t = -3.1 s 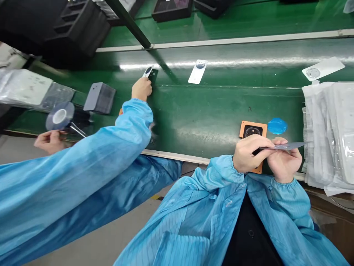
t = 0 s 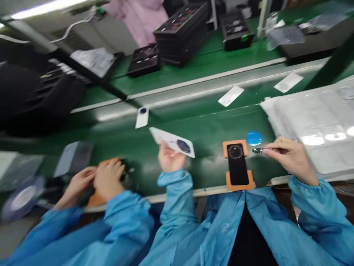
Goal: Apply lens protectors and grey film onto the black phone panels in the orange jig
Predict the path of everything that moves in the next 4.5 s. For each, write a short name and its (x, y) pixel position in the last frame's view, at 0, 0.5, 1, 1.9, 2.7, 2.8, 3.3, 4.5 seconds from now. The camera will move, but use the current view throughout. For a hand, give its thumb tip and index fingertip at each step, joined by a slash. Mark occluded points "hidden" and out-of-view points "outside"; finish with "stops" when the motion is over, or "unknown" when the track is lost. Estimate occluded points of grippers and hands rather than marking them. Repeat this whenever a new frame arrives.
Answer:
white and grey phone back panel: (173, 142) (198, 161) (208, 153) (223, 158) (228, 159) (229, 158) (213, 147) (237, 165)
round camera lens protector: (258, 151) (234, 152) (231, 153) (231, 153) (231, 153) (231, 153) (231, 153) hidden
round blue backing film: (184, 146) (209, 163) (221, 154) (230, 152) (231, 153) (232, 153) (253, 139) (252, 138)
left hand: (163, 144)/(164, 136) (187, 157)/(191, 150) (215, 155)/(210, 150) (226, 161)/(231, 153) (229, 164)/(233, 152) (231, 164)/(234, 152) (210, 152)/(214, 146) (230, 164)/(234, 160)
right hand: (263, 151)/(265, 150) (233, 150)/(237, 149) (232, 156)/(233, 151) (233, 155)/(231, 155) (235, 153)/(232, 154) (235, 152)/(232, 155) (261, 135)/(266, 142) (244, 162)/(235, 153)

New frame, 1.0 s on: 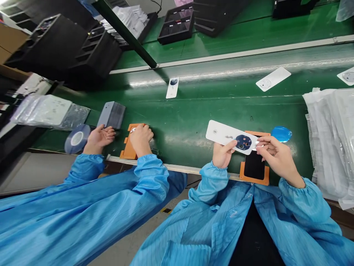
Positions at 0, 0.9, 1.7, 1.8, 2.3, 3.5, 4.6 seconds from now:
white and grey phone back panel: (231, 137) (248, 147) (252, 149) (253, 149) (237, 132) (256, 157) (288, 154)
round blue backing film: (243, 142) (256, 142) (258, 144) (258, 144) (281, 134) stops
left hand: (238, 141)/(233, 135) (250, 151)/(256, 144) (254, 155)/(260, 143) (255, 155)/(260, 143) (233, 136)/(237, 131) (248, 154)/(253, 152) (257, 155)/(253, 136)
right hand: (256, 147)/(257, 142) (258, 146)/(256, 146) (261, 145)/(258, 145) (261, 144)/(257, 146) (293, 132)/(296, 142) (264, 157)/(256, 145) (289, 159)/(289, 154)

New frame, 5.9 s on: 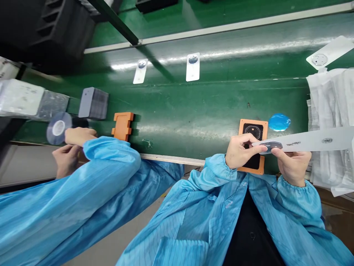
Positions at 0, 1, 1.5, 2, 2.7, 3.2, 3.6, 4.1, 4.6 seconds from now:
white and grey phone back panel: (301, 141) (290, 63) stops
white and grey phone back panel: (193, 66) (211, 67) (215, 67) (234, 121) (220, 116) (229, 123) (246, 129) (252, 134) (252, 133)
round camera lens protector: hidden hidden outside (316, 152) (251, 133) stops
round blue backing film: hidden hidden (222, 84) (235, 129) (230, 121) (242, 130) (254, 130) stops
right hand: (268, 147)/(276, 144) outside outside (322, 156)/(322, 146) (253, 144)/(247, 138) (252, 142)/(246, 138) (256, 131)/(254, 132) (260, 129)/(256, 129) (260, 130)/(255, 130)

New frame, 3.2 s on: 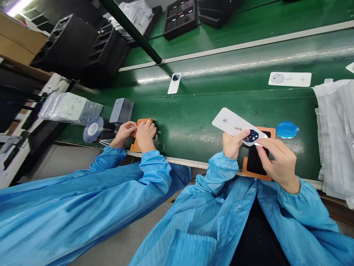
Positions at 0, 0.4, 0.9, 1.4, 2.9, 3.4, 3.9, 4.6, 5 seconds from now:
white and grey phone back panel: (239, 128) (254, 134) (259, 138) (259, 138) (235, 121) (262, 148) (262, 149) (259, 151) (260, 151)
round blue backing film: (251, 136) (262, 135) (263, 135) (264, 135) (286, 129) stops
left hand: (251, 129)/(246, 130) (251, 136)/(260, 133) (260, 145)/(264, 134) (258, 137)/(259, 134) (232, 124)/(235, 119) (250, 151)/(264, 144) (249, 151)/(261, 144) (248, 154)/(257, 148) (248, 158)/(257, 147)
right hand: (260, 147)/(255, 143) (264, 136)/(262, 137) (268, 135)/(264, 134) (268, 136)/(263, 135) (299, 132)/(301, 137) (273, 154)/(263, 145) (276, 155)/(263, 145) (268, 156)/(260, 139) (272, 162)/(260, 148)

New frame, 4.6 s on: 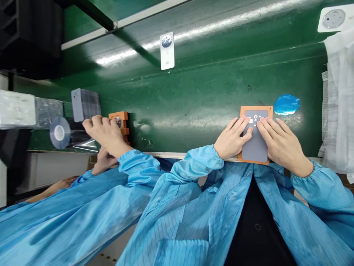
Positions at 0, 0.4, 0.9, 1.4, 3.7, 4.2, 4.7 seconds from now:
white and grey phone back panel: (255, 136) (256, 137) (289, 131) (300, 131) outside stops
white and grey phone back panel: (167, 51) (167, 51) (167, 51) (167, 51) hidden hidden (217, 43)
left hand: (243, 138)/(252, 130) (242, 143)/(252, 130) (281, 141)/(275, 134) (276, 136)/(276, 135) unknown
right hand: (265, 139)/(255, 121) (269, 145)/(256, 131) (306, 129)/(298, 119) (302, 132)/(288, 119) outside unknown

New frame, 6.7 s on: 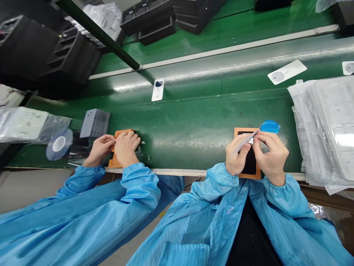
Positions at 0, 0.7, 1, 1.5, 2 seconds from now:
white and grey phone back panel: (246, 140) (222, 126) (245, 149) (248, 151) (247, 152)
round blue backing film: (253, 135) (269, 129) stops
left hand: (250, 145)/(256, 134) (222, 127)/(225, 123) (239, 151)/(248, 143) (238, 150)/(247, 144) (239, 152)/(245, 147)
right hand: (256, 139)/(253, 139) (279, 128)/(282, 134) (262, 149)/(255, 141) (261, 152)/(250, 145) (256, 154)/(246, 140)

